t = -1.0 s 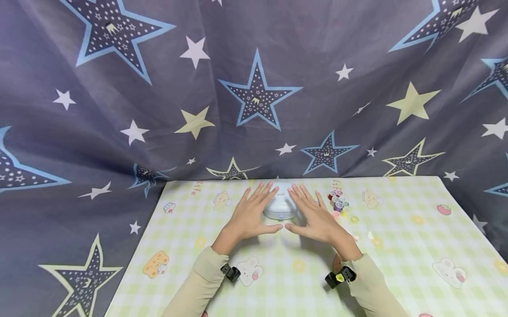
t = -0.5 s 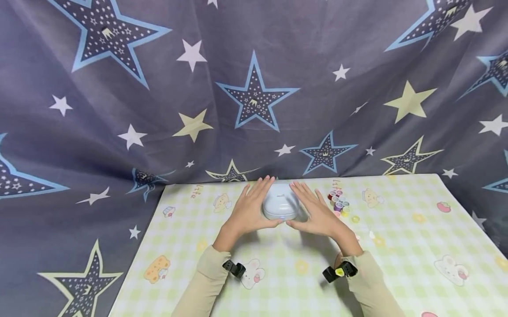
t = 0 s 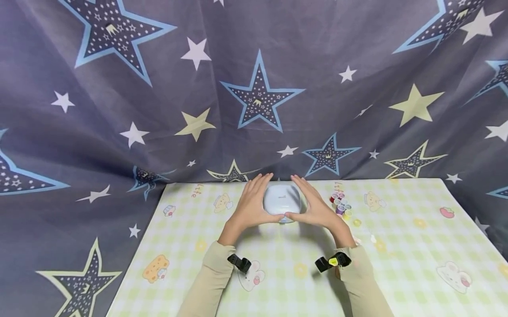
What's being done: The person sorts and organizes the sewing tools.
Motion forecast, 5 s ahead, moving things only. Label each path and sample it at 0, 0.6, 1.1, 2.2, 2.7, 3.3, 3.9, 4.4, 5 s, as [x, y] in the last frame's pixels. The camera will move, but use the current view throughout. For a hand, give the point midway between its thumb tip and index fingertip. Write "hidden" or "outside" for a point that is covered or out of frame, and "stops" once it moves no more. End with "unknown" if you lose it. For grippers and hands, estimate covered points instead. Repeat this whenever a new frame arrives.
left hand: [271, 194] [270, 201] stops
right hand: [282, 195] [283, 199] [284, 199] [280, 204] stops

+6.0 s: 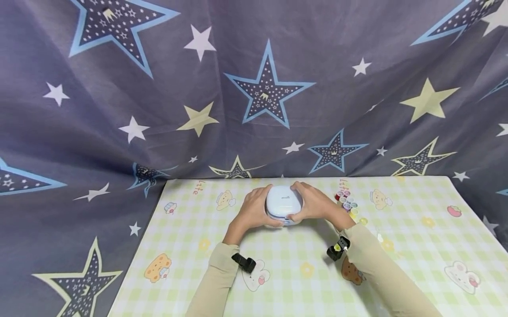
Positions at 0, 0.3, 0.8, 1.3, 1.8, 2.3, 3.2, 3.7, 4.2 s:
right hand: [283, 202] [283, 201] [284, 193] [288, 176] [290, 167] [291, 164] stops

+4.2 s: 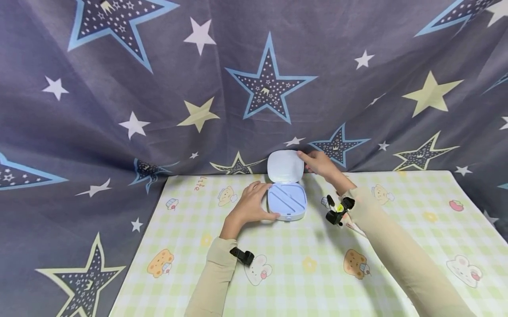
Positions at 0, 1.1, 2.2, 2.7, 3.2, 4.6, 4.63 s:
right hand: [294, 158] [277, 190] stops

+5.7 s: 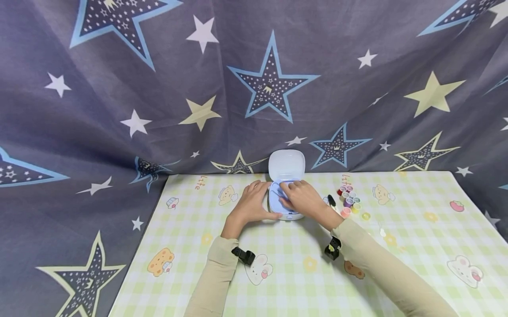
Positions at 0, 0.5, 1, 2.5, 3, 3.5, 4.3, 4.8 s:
blue grooved insert tray: [281, 197] [282, 197] [283, 196] [372, 170] [387, 179] [386, 189] [382, 196] [379, 196]
right hand: [275, 192] [276, 194] [279, 192] [364, 168] [376, 177] [376, 186] [371, 192] [369, 193]

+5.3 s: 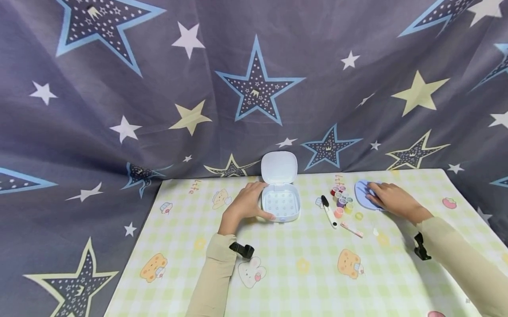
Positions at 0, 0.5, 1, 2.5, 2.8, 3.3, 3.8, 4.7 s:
right hand: [361, 191] [362, 190] [362, 189] [328, 207] [328, 208] [329, 212] stops

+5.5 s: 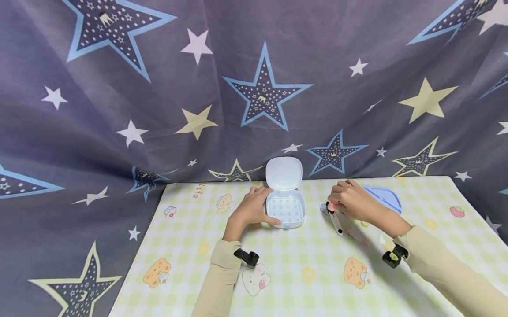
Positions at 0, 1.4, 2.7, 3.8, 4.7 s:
pink thread spool: [332, 207] [287, 196] [275, 201] stops
right hand: [327, 206] [282, 196] [268, 199] stops

